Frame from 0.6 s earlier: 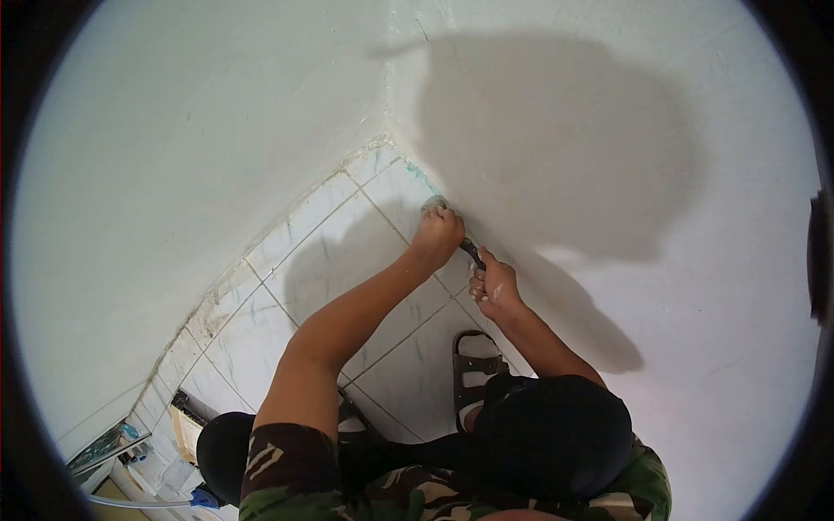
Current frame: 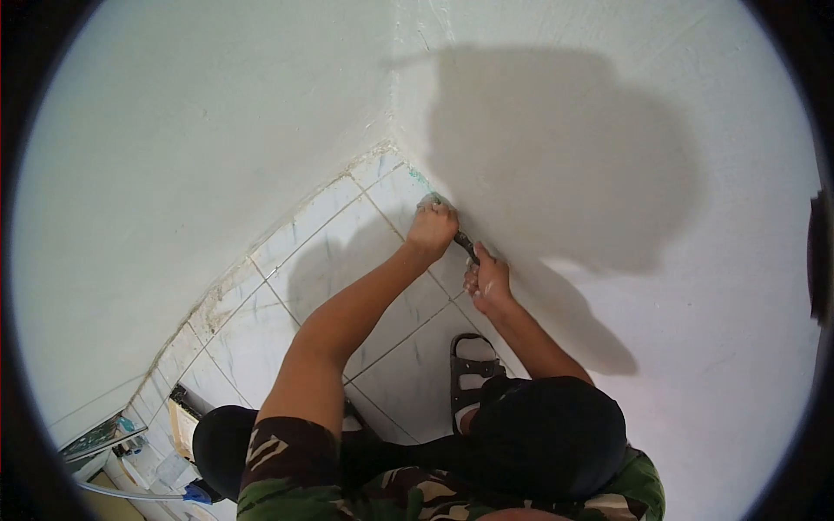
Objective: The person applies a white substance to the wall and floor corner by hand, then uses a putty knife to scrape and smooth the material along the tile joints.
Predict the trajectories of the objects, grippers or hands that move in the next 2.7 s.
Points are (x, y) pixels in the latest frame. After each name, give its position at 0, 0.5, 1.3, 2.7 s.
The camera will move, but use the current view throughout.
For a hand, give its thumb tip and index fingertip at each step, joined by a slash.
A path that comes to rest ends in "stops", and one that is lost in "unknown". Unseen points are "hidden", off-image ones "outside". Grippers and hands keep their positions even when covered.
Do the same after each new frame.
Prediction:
putty knife with black handle: (463, 241) (471, 295) (474, 346) (551, 341)
left hand: (441, 227)/(443, 218) (445, 282)/(451, 265) (416, 196)/(391, 170) (486, 288)/(466, 247)
right hand: (480, 245)/(477, 267) (481, 308)/(476, 327) (501, 370)/(495, 376) (567, 374)/(550, 386)

